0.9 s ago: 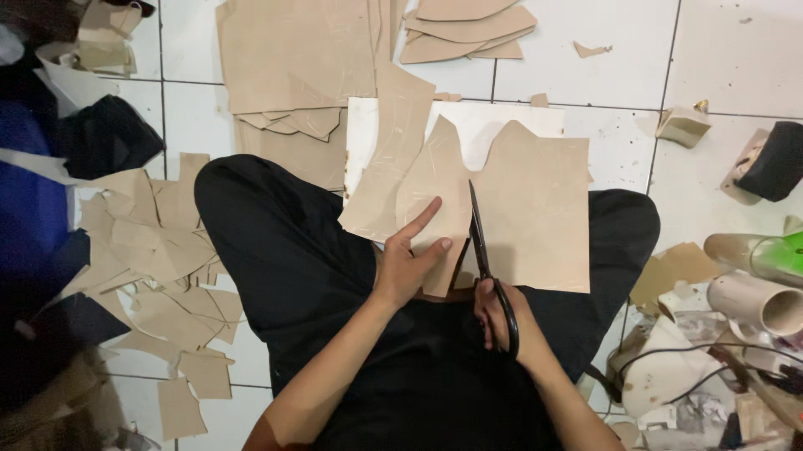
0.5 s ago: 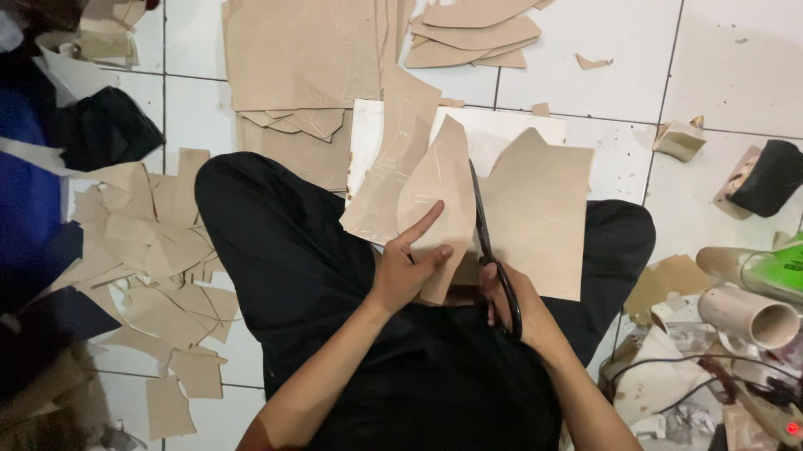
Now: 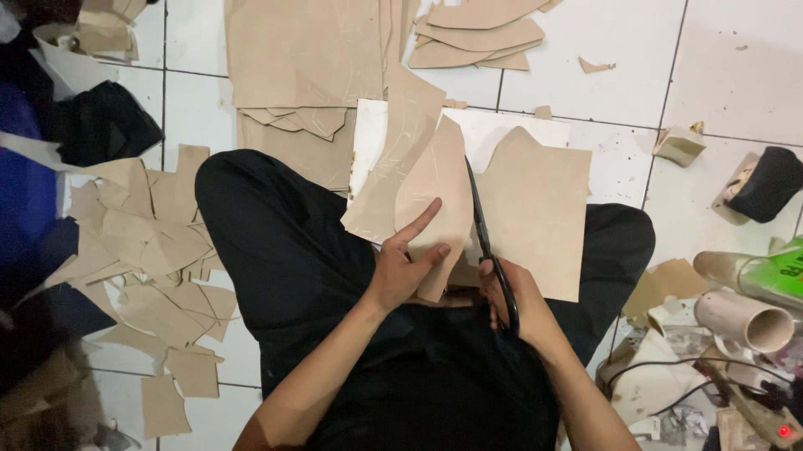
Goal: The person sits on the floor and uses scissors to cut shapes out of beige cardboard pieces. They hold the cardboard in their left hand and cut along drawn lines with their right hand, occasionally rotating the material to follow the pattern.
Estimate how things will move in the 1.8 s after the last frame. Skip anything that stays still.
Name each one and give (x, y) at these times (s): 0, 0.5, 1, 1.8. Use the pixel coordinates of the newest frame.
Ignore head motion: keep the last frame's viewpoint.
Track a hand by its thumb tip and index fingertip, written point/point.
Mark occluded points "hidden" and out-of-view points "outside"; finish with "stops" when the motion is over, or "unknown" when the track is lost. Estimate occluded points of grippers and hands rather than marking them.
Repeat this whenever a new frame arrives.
black scissors: (487, 253) (486, 237) (490, 229) (510, 278)
pointed curved beige cardboard piece: (435, 200) (439, 209) (437, 217) (414, 180)
left hand: (450, 248)/(440, 199) (452, 256)/(444, 207) (439, 269)/(425, 206) (434, 203)/(426, 185)
right hand: (482, 254)/(478, 289) (480, 247)/(480, 285) (484, 235)/(476, 267) (496, 310)/(471, 279)

